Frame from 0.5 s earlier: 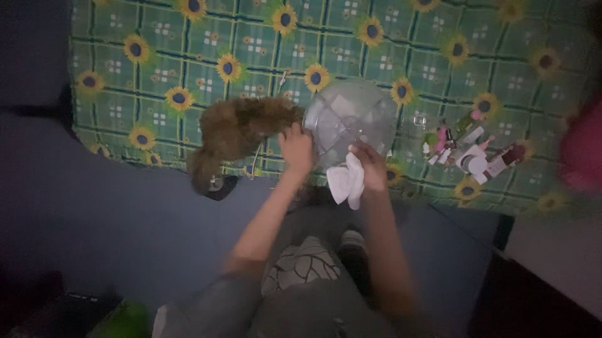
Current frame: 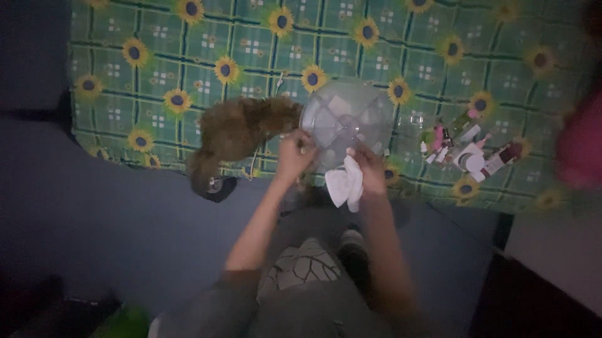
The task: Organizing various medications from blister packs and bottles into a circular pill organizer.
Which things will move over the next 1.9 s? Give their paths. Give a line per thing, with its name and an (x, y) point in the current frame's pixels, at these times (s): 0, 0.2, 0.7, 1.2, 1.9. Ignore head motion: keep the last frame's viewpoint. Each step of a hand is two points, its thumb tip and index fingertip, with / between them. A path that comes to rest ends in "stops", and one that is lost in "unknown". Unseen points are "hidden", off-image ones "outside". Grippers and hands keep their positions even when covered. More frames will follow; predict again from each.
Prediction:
white cloth: (345, 184) (341, 188) (335, 188) (362, 165) (349, 168)
left hand: (310, 147)/(306, 141) (317, 139)/(316, 138) (315, 136)/(329, 133) (321, 138)/(339, 136) (326, 166)/(337, 168)
right hand: (351, 152)/(351, 153) (341, 158)/(341, 156) (325, 164)/(324, 160) (389, 141)/(388, 140) (359, 148)/(363, 135)

